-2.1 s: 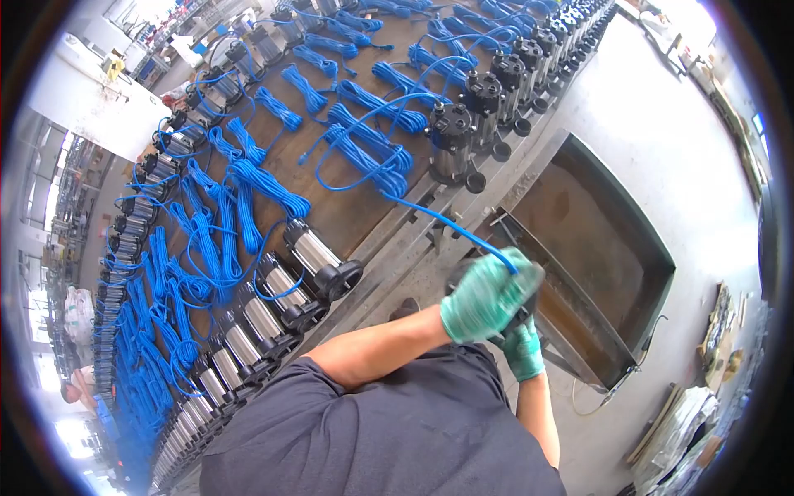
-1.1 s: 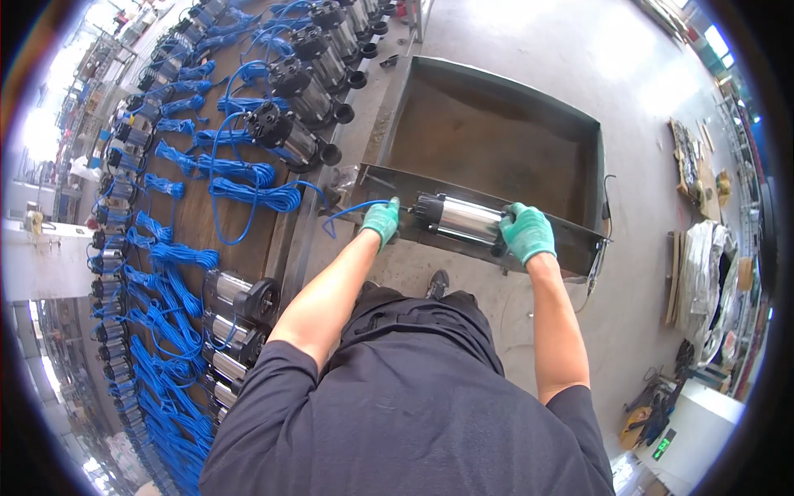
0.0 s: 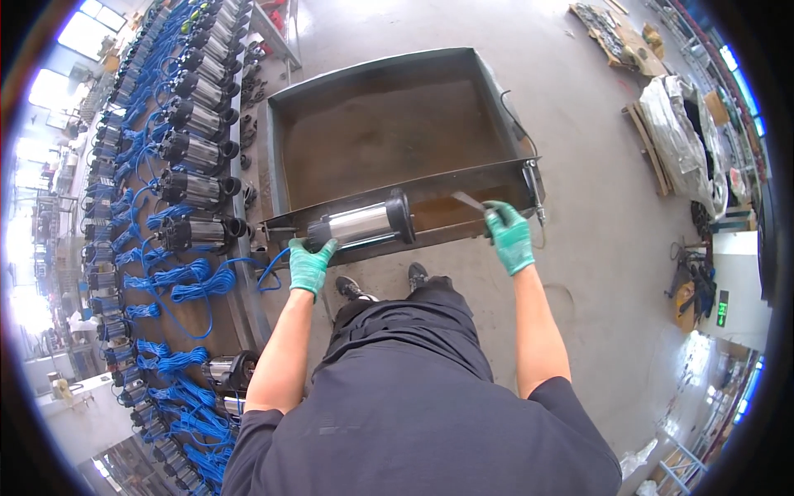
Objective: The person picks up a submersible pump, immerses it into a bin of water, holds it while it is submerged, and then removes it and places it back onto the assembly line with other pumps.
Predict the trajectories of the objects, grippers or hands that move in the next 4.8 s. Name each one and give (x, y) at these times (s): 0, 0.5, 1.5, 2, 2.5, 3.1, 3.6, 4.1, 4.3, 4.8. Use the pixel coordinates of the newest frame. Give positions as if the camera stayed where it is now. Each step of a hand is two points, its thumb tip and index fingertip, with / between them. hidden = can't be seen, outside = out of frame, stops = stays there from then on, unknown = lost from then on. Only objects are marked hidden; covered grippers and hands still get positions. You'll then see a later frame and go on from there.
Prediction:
metal T-handle test fitting: (475, 206) (429, 216) (431, 216) (430, 215) (432, 214) (434, 216) (440, 210) (436, 214) (426, 211) (429, 216)
right hand: (488, 211)/(484, 205) (436, 213)/(435, 208) (437, 208)/(434, 219) (441, 192)/(428, 206) (436, 197)/(440, 208) (445, 203)/(442, 197) (444, 197)/(439, 197) (453, 224)/(444, 206) (438, 222)/(430, 202) (429, 224)/(431, 195)

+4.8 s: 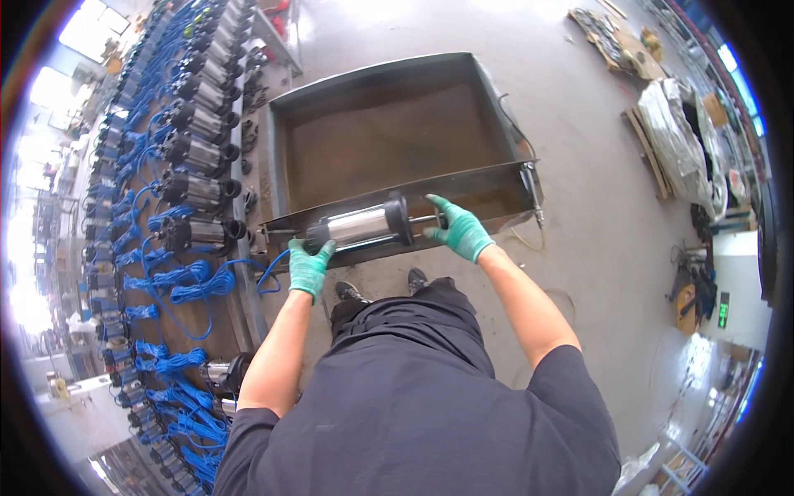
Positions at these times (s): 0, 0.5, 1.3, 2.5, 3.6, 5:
metal air nozzle with hose: (536, 196) (536, 196) (525, 169) (461, 234) (530, 184) (531, 191)
left hand: (334, 243)/(311, 238) (333, 242)/(310, 238) (334, 246)/(311, 241) (335, 247)/(310, 245) (333, 247)/(311, 245) (284, 231)/(283, 223)
right hand: (429, 226)/(431, 197) (432, 216)/(434, 211) (517, 164)/(529, 158) (458, 208)/(451, 213) (534, 177)/(533, 168) (399, 184)/(402, 177)

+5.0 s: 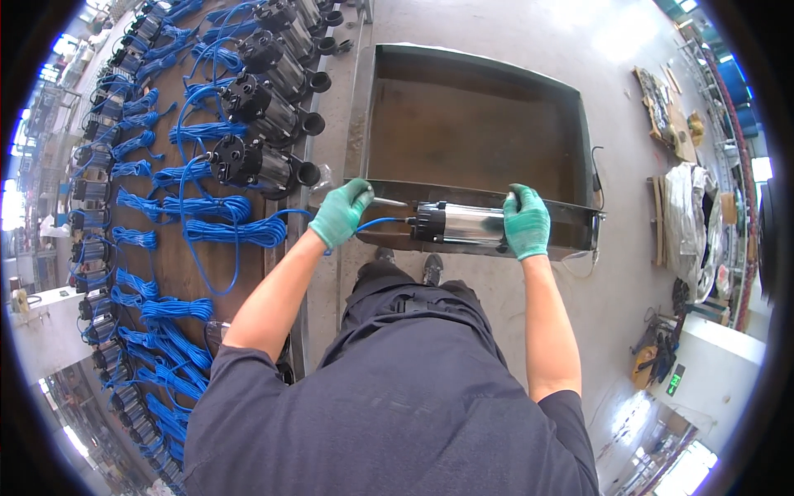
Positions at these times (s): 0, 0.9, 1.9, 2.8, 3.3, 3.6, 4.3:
metal T-handle test fitting: (383, 201) (394, 217) (393, 219) (391, 218) stops
left hand: (373, 195)/(370, 185) (379, 200)/(390, 208) (373, 222)/(379, 202) (383, 229)/(380, 225) (380, 218)/(375, 225) (380, 219)/(375, 206) (378, 225)/(378, 212)

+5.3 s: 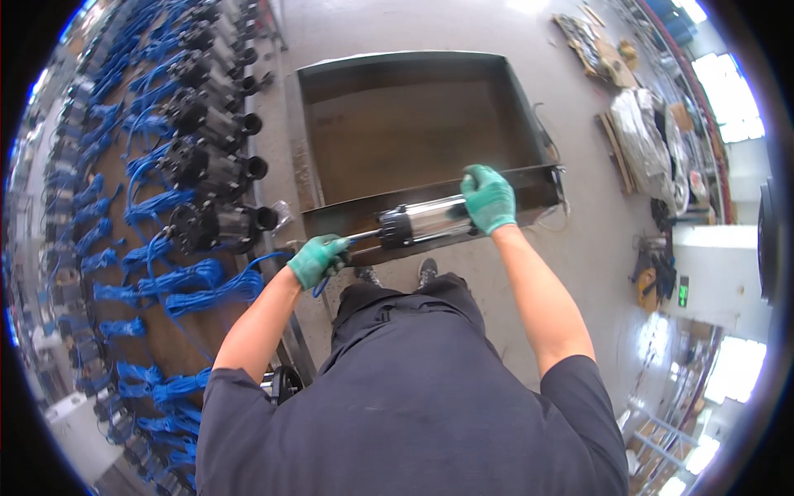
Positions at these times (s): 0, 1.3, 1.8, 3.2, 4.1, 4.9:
metal air nozzle with hose: (560, 188) (460, 236) (325, 280) (323, 266) (637, 232) (556, 192)
left hand: (347, 240)/(350, 248) (458, 225)/(428, 192) (289, 251)/(297, 257) (314, 228)/(323, 240) (517, 194)/(520, 195) (330, 273)/(301, 268)
right hand: (469, 175)/(469, 170) (454, 257)/(453, 244) (450, 206)/(449, 192) (455, 194)/(454, 182) (635, 233)/(637, 221) (552, 207)/(557, 203)

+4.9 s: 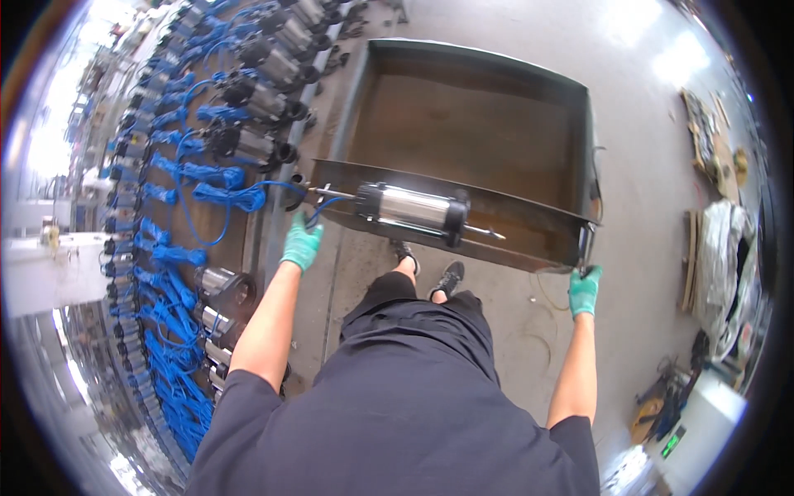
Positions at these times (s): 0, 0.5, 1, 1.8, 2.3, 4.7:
steel and black submersible pump with blue cable: (412, 210) (401, 207) (450, 180) (458, 149) (449, 152) (449, 152)
metal T-handle test fitting: (331, 192) (331, 192) (357, 164) (400, 138) (392, 139) (392, 139)
metal air nozzle with hose: (584, 254) (586, 226) stops
left hand: (321, 225)/(302, 210) (328, 232)/(318, 221) (263, 203)/(263, 215) (381, 148)/(374, 157) (375, 149)/(368, 158) (368, 147)/(359, 155)
right hand: (576, 270)/(584, 269) (434, 222)/(441, 201) (530, 181)/(522, 176) (485, 144)/(488, 133) (533, 165)/(531, 154) unknown

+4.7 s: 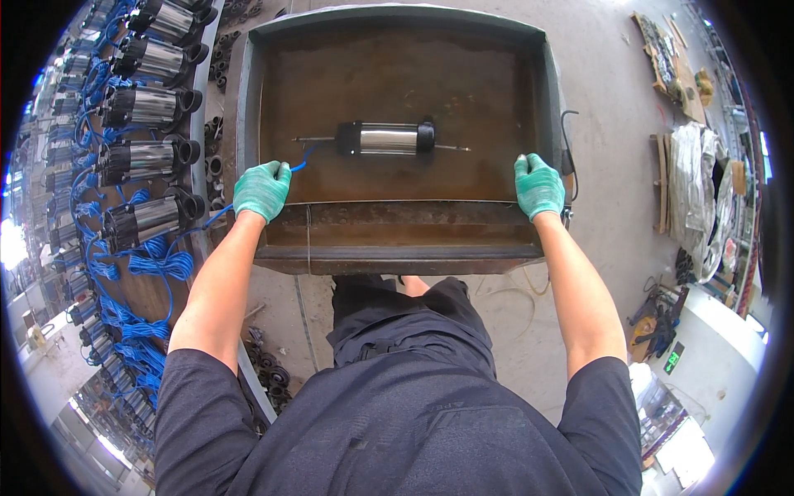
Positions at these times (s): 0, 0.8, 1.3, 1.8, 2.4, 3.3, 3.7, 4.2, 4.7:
steel and black submersible pump with blue cable: (387, 139) (387, 139) (387, 139) (387, 139) (386, 134) (376, 148) (376, 151) (377, 153) (373, 146)
metal T-handle test fitting: (453, 148) (453, 148) (453, 148) (453, 148) (445, 146) (421, 169) (422, 175) (420, 173) (432, 178)
metal T-handle test fitting: (314, 139) (314, 139) (314, 139) (314, 139) (312, 138) hidden hidden hidden (293, 128)
left hand: (286, 163)/(280, 173) (286, 163)/(280, 174) (287, 164)/(280, 175) (286, 166)/(282, 166) (406, 139)/(399, 135) (390, 154)/(386, 149) (385, 156)/(378, 157) (385, 154)/(377, 157) (363, 152)/(346, 162)

